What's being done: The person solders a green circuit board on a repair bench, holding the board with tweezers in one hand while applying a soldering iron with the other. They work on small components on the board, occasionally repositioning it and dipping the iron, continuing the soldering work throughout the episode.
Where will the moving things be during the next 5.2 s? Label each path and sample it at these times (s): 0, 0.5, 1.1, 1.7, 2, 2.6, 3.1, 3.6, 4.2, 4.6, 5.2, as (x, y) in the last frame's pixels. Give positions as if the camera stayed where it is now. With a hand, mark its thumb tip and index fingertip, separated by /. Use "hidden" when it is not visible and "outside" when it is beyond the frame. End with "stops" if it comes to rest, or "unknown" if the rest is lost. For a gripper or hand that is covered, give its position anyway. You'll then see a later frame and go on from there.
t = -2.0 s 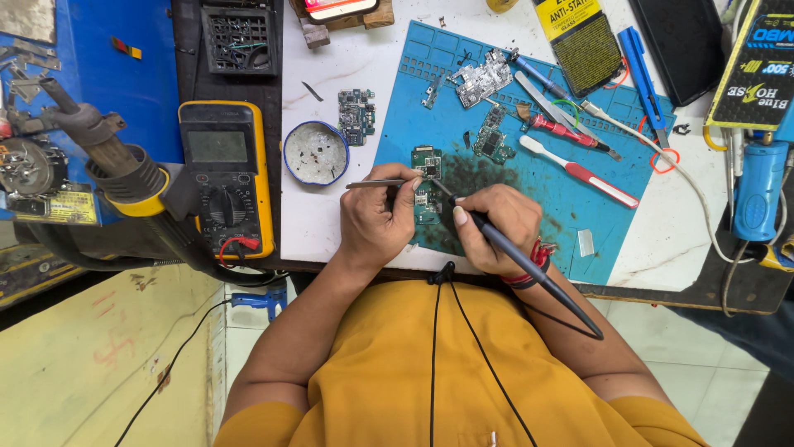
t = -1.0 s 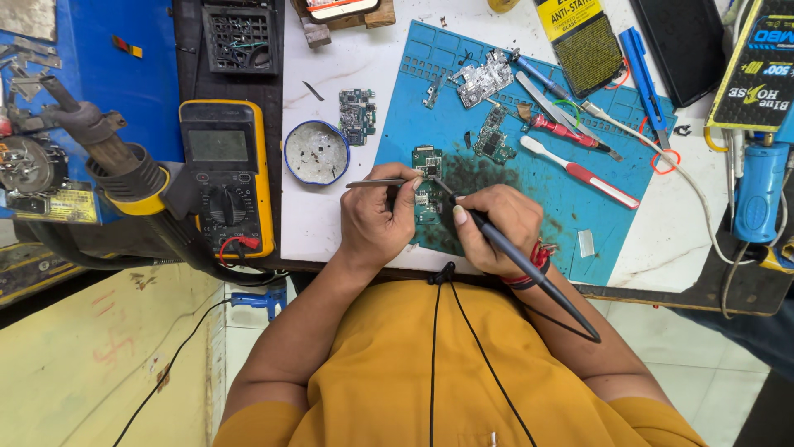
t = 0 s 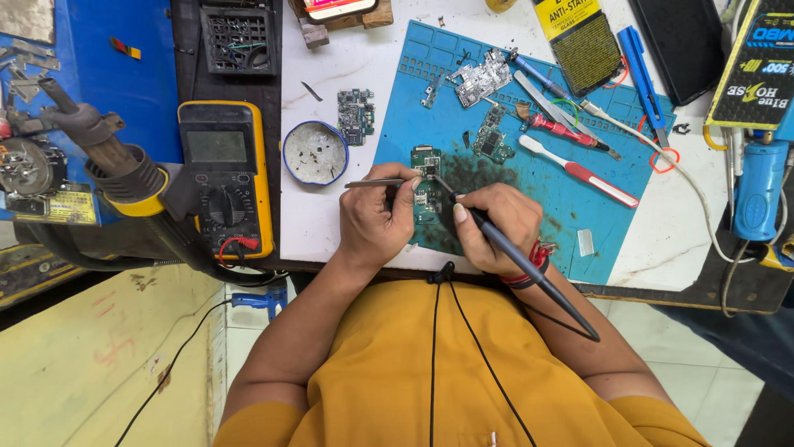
dark gray soldering iron: (502, 243) (500, 243) (502, 243) (459, 219) (492, 227) (504, 243) (501, 242) (510, 245) (499, 242) stops
right hand: (461, 205)/(466, 202) (457, 207)/(462, 202) (458, 200)/(462, 190) (444, 202)/(443, 170) (453, 198)/(465, 164) (463, 205)/(471, 205) stops

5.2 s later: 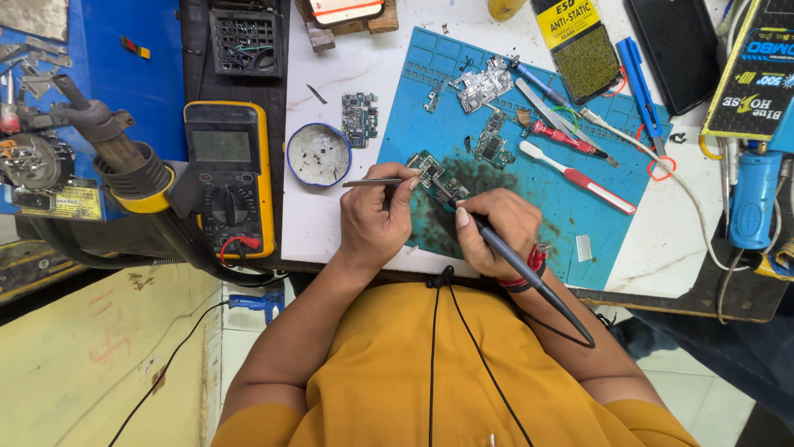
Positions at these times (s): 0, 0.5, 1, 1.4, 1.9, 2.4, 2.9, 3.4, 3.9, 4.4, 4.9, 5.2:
dark gray soldering iron: (501, 247) (497, 246) (495, 245) (497, 245) (464, 221) (501, 238) stops
right hand: (463, 210)/(467, 209) (458, 208)/(463, 205) (457, 208)/(461, 203) (460, 208)/(463, 202) (448, 200)/(442, 170) (471, 202)/(475, 185) (463, 206)/(469, 204) stops

